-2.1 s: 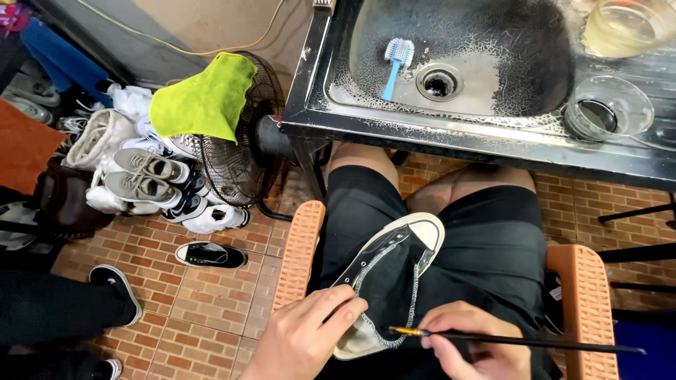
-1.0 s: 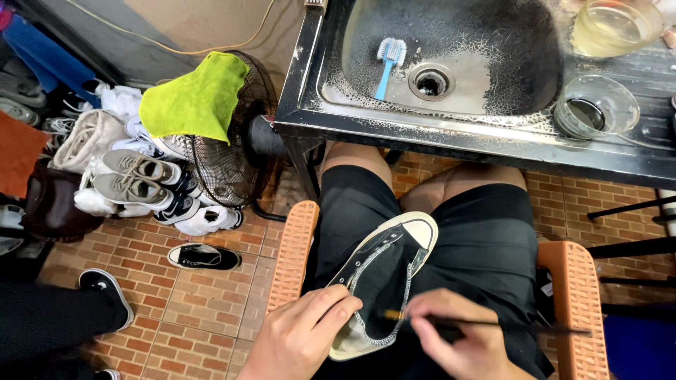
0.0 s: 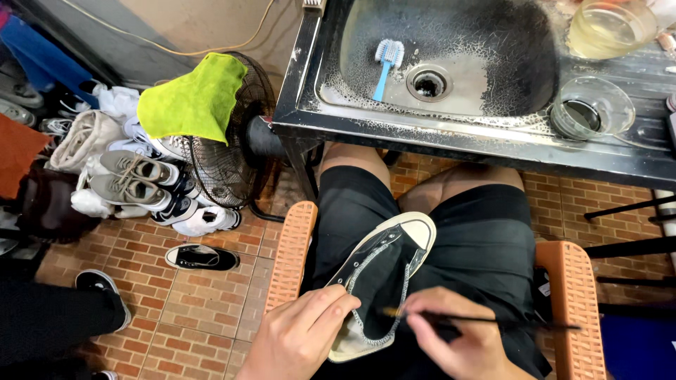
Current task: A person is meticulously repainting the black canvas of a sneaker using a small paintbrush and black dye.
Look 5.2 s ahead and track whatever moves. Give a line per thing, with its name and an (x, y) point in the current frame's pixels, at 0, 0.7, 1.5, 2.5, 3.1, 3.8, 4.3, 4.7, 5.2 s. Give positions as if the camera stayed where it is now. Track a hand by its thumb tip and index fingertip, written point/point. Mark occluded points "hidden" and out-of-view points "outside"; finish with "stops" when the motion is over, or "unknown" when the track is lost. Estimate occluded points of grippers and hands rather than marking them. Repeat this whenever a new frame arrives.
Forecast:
thin black-handled paintbrush: (477, 320) (482, 331) (494, 319) (484, 325) (483, 322) (479, 310) (474, 283) (480, 299) (473, 293)
left hand: (340, 300)/(353, 304) (341, 299)/(351, 301) (354, 308)/(361, 317) (350, 304)/(348, 324) (347, 305)/(346, 324) (345, 304)/(346, 324) (347, 306)/(347, 326) stops
right hand: (411, 315)/(407, 308) (409, 327)/(406, 321) (425, 317)/(422, 309) (418, 329)/(410, 323) (420, 324)/(414, 316) (419, 316)/(412, 309) (421, 294)/(417, 291) (422, 295)/(422, 295) (416, 297)/(417, 300)

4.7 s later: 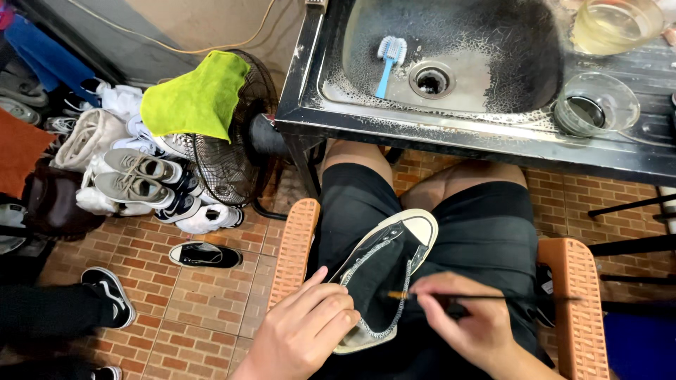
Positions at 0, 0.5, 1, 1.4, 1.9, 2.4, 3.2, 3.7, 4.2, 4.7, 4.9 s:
thin black-handled paintbrush: (481, 297) (473, 291) (473, 269) (583, 234) outside outside (667, 109) (481, 276) (446, 276) (439, 264) (439, 277)
left hand: (350, 303)/(349, 324) (353, 304)/(350, 324) (350, 303)/(348, 326) (353, 306)/(347, 325) (343, 301)/(352, 313) (332, 294)/(345, 282) (345, 310)/(356, 319) (344, 316)/(345, 324) stops
right hand: (423, 293)/(422, 293) (417, 295)/(418, 298) (423, 288)/(425, 294) (517, 225)/(508, 224) outside (636, 96)/(634, 98) (634, 106)/(625, 112) (420, 283)/(413, 276) (391, 289)/(384, 285) (387, 276)/(379, 274) (387, 291)/(380, 285)

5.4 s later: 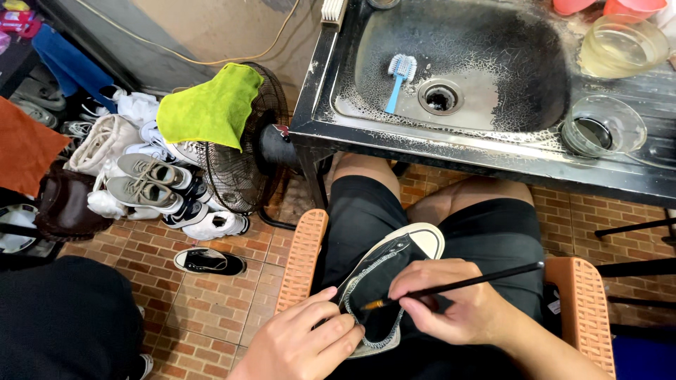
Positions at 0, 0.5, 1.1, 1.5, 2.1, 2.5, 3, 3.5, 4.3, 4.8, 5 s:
thin black-handled paintbrush: (452, 286) (460, 292) (452, 290) (458, 294) (467, 304) (465, 301) (458, 300) (455, 291) outside outside outside
left hand: (356, 327)/(357, 333) (355, 326)/(359, 330) (356, 328)/(360, 330) (356, 327)/(360, 329) (355, 326)/(361, 328) (355, 328)/(360, 329) (356, 329)/(358, 330) (353, 328)/(361, 330) (348, 314)/(357, 319) (358, 324)/(365, 325) (351, 316)/(360, 326)
right hand: (400, 301)/(393, 297) (404, 309)/(398, 304) (400, 307)/(395, 306) (405, 311)/(398, 308) (410, 315)/(406, 313) (409, 312)/(403, 310) (404, 314)/(400, 312) (400, 303)/(395, 300) (666, 168)/(653, 170) (648, 119)/(644, 120) (642, 118)/(639, 122)

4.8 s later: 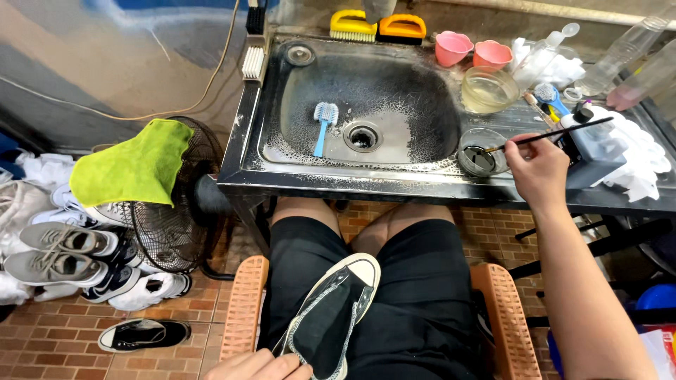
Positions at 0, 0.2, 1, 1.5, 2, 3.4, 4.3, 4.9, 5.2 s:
black canvas sneaker with white toe cap: (327, 322) (327, 322) (312, 330) (309, 330) (311, 329) (315, 329) (311, 331) stops
thin black-handled paintbrush: (545, 135) (543, 135) (421, 325) (401, 299) (401, 293) (411, 274) (394, 318) (391, 297) (387, 319)
left hand: (298, 367)/(306, 368) (291, 360)/(302, 370) (282, 373)/outside stops
right hand: (512, 144)/(510, 145) (508, 144)/(507, 146) (366, 327)/(364, 320) (357, 305)/(352, 305) (361, 303)/(357, 309) (375, 282)/(380, 296) (346, 322)/(343, 321) (352, 306)/(350, 310) (341, 327)/(335, 325)

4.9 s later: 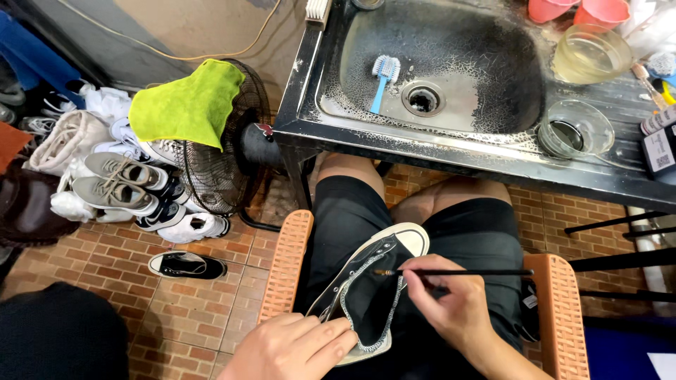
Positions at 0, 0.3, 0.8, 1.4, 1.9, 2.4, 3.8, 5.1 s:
black canvas sneaker with white toe cap: (369, 292) (369, 293) (369, 294) (368, 294) (367, 296) (368, 295) (368, 281) (358, 256)
thin black-handled paintbrush: (452, 272) (451, 295) (448, 291) (446, 295) (443, 310) (449, 282) outside outside
left hand: (339, 329)/(345, 337) (341, 330)/(346, 336) (342, 329)/(345, 337) (340, 331)/(346, 338) (338, 333)/(344, 340) (339, 333)/(345, 339) (316, 303)/(306, 303) (358, 176)/(365, 182)
right hand: (408, 275)/(405, 278) (399, 294)/(392, 291) (398, 295)/(392, 292) (397, 298)/(390, 295) (393, 305)/(388, 298) (403, 282)/(399, 282) (675, 168)/(670, 171) (675, 177)/(667, 181)

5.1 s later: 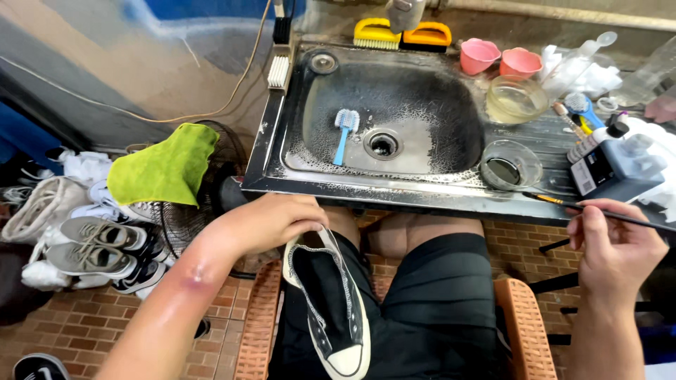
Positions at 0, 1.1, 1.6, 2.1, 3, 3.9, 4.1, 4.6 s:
black canvas sneaker with white toe cap: (327, 301) (336, 296) (337, 283) (339, 276) (330, 280) (322, 281) stops
thin black-handled paintbrush: (604, 213) (575, 226) (617, 191) (589, 160) (575, 164) (413, 259) (408, 264) (402, 270)
left hand: (321, 225)/(329, 229) (304, 256)/(307, 231) (310, 231)/(319, 211) (324, 231)/(321, 231) (315, 234)/(311, 239) (305, 231)/(302, 243) stops
right hand: (591, 202)/(586, 206) (567, 216)/(561, 217) (582, 178)/(576, 180) (548, 161)/(544, 165) (568, 160)/(560, 162) (371, 254)/(367, 252) (365, 262)/(361, 260) (362, 268)/(355, 267)

